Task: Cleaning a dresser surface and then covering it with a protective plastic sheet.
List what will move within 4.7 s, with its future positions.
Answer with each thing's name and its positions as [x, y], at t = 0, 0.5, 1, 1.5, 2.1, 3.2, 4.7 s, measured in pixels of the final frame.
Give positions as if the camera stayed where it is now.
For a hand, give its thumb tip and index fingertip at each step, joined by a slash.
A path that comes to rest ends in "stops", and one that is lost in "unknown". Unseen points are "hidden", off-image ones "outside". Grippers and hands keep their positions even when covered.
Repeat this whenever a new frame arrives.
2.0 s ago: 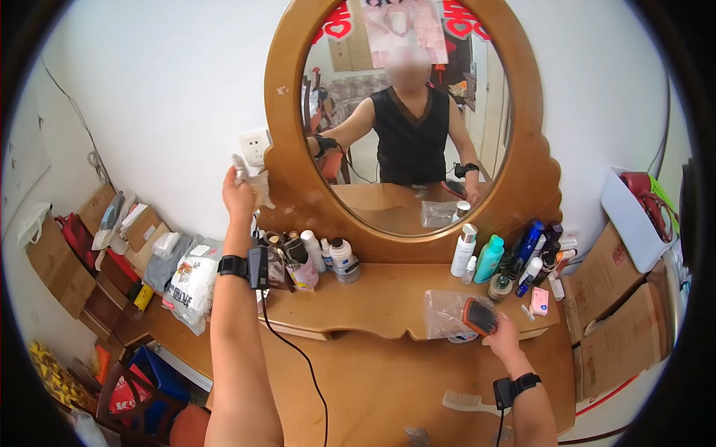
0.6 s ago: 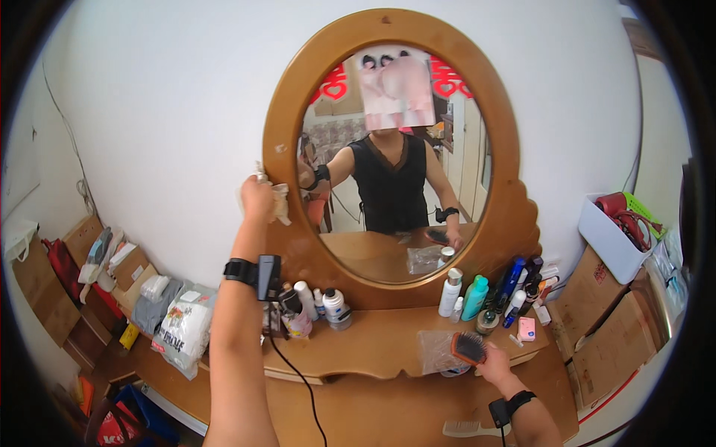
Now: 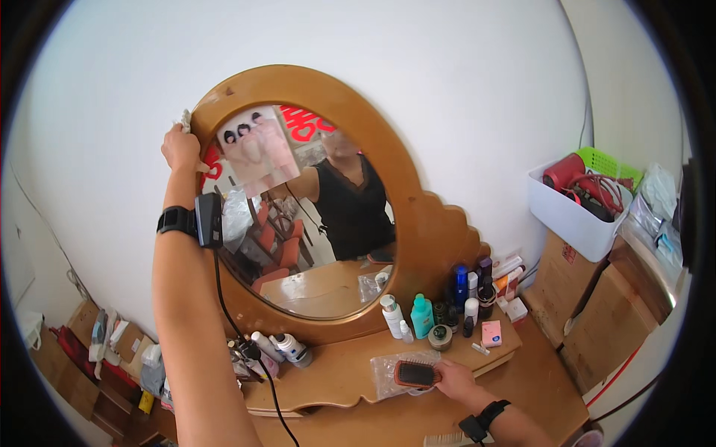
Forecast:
crumpled white wipe: [187, 127] [291, 73] [369, 154] [422, 218] [457, 238] [383, 219] [270, 408]
orange paddle hairbrush: [417, 374] [410, 375] [406, 375] [403, 375] [403, 378] [415, 373] [384, 360]
left hand: [184, 137]/[186, 129] [306, 72]/[308, 70] [413, 158]/[415, 146] [449, 212]/[450, 205] [484, 246]/[487, 242] [369, 239]/[385, 220] [275, 425]/[275, 414]
right hand: [435, 380]/[435, 371] [437, 376]/[433, 372] [435, 377]/[432, 372] [432, 379]/[430, 372] [430, 380]/[429, 374] [440, 377]/[437, 369] [405, 369]/[401, 360]

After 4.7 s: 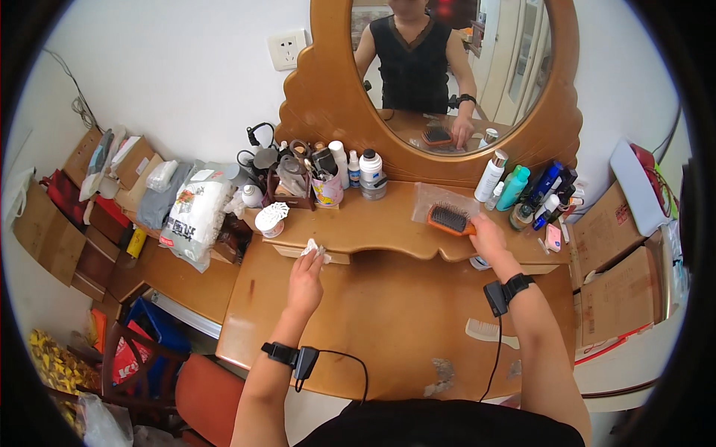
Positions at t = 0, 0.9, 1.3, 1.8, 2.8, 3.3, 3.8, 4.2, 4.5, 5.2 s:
crumpled white wipe: [314, 249] [284, 312] [265, 284] [235, 294] [331, 222] [282, 215] [245, 257] [247, 269] [262, 246] [240, 314]
orange paddle hairbrush: [451, 220] [437, 211] stops
round tub of cotton swabs: [270, 221] [270, 221] [270, 221] [270, 221] [353, 281] [359, 291] [332, 225] stops
left hand: [314, 273]/[319, 257] [284, 331]/[288, 316] [265, 297]/[267, 285] [231, 299]/[235, 291] [332, 242]/[342, 230] [285, 229]/[289, 215] [249, 275]/[250, 261] [268, 281]/[256, 267] [282, 257]/[273, 242] [246, 332]/[246, 316]
right hand: [474, 237]/[473, 226] [459, 223]/[460, 209] [436, 224]/[440, 205] [268, 239]/[285, 208] [354, 289]/[368, 281] [353, 300]/[369, 290] [330, 237]/[339, 222] [334, 242]/[344, 219] [356, 285]/[361, 267] [353, 320]/[351, 308]

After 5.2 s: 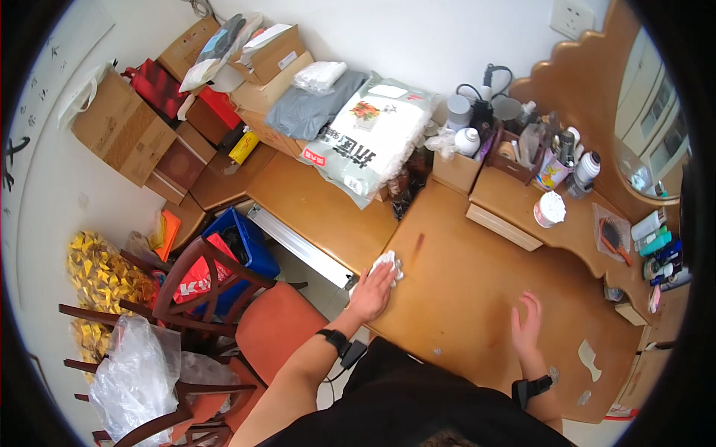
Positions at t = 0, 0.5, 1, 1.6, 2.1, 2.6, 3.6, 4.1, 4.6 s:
crumpled white wipe: [386, 266] [379, 251] [274, 184] [393, 240] [372, 252] [313, 191] [217, 187] [210, 173] [187, 233]
left hand: [386, 288]/[394, 271] [376, 272]/[387, 259] [288, 192]/[283, 183] [387, 261]/[400, 250] [361, 268]/[375, 262] [311, 207]/[321, 198] [221, 190]/[219, 184] [212, 178]/[213, 171] [193, 241]/[188, 231]
right hand: [518, 312]/[523, 300] [436, 299]/[438, 288] [395, 261]/[402, 244] [393, 257]/[402, 244] [394, 253]/[404, 242] [407, 262]/[411, 248] [386, 253]/[393, 252] [382, 266]/[400, 269] [372, 263]/[389, 263]

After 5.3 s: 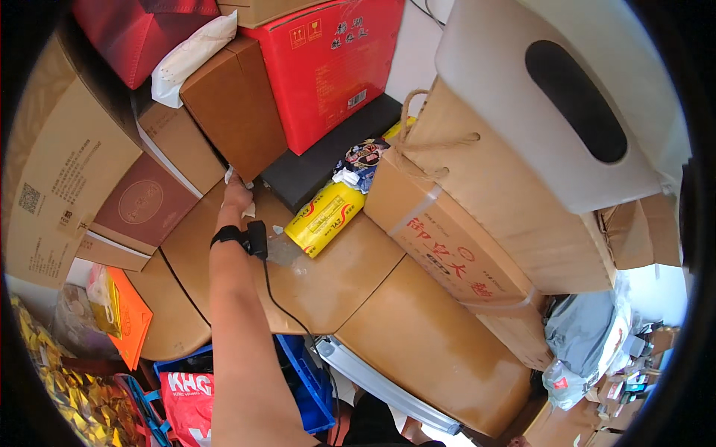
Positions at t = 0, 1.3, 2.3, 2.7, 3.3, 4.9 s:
crumpled white wipe: [237, 184] [456, 337] [453, 388] [534, 422] outside [582, 408]
left hand: [248, 189]/[242, 166] [456, 349]/[467, 326] [444, 400]/[461, 384] [530, 424]/[546, 409] outside [572, 417]/[582, 411]
right hand: [515, 441]/[511, 442] [533, 446]/[529, 445] outside outside outside outside

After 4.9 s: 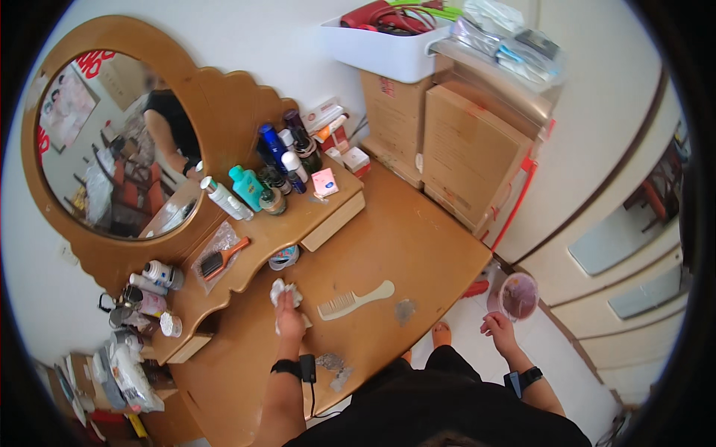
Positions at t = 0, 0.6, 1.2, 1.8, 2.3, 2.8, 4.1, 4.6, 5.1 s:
crumpled white wipe: [284, 295] [328, 365] [427, 275] [389, 324] [251, 407] [255, 401] [286, 358] [268, 349] [351, 260]
left hand: [295, 312]/[292, 293] [342, 379]/[330, 365] [422, 297]/[434, 282] [384, 348]/[397, 331] [254, 411]/[245, 401] [270, 405]/[256, 399] outside outside outside
right hand: [490, 317]/[485, 319] [422, 263]/[419, 267] [453, 262]/[449, 264] [478, 282]/[475, 286] [421, 278]/[420, 281] [407, 277]/[408, 280] [325, 370]/[303, 367] [276, 347]/[270, 338] [358, 259]/[350, 253]

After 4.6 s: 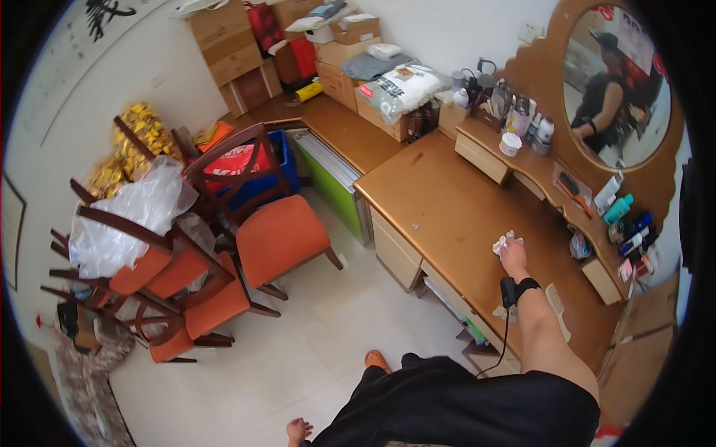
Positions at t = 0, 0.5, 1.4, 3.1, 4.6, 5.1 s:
crumpled white wipe: [505, 242] [566, 305] hidden hidden hidden outside
large translucent plastic sheet: [132, 218] [132, 218] [132, 218] [110, 309] outside outside
left hand: [301, 416]/[305, 417] [298, 376]/[303, 377] [163, 288]/[157, 283] [107, 413]/[108, 411] outside outside
right hand: [504, 248]/[509, 242] [566, 309]/[568, 302] [421, 179]/[419, 164] [174, 212]/[165, 207] [129, 388]/[131, 393] outside

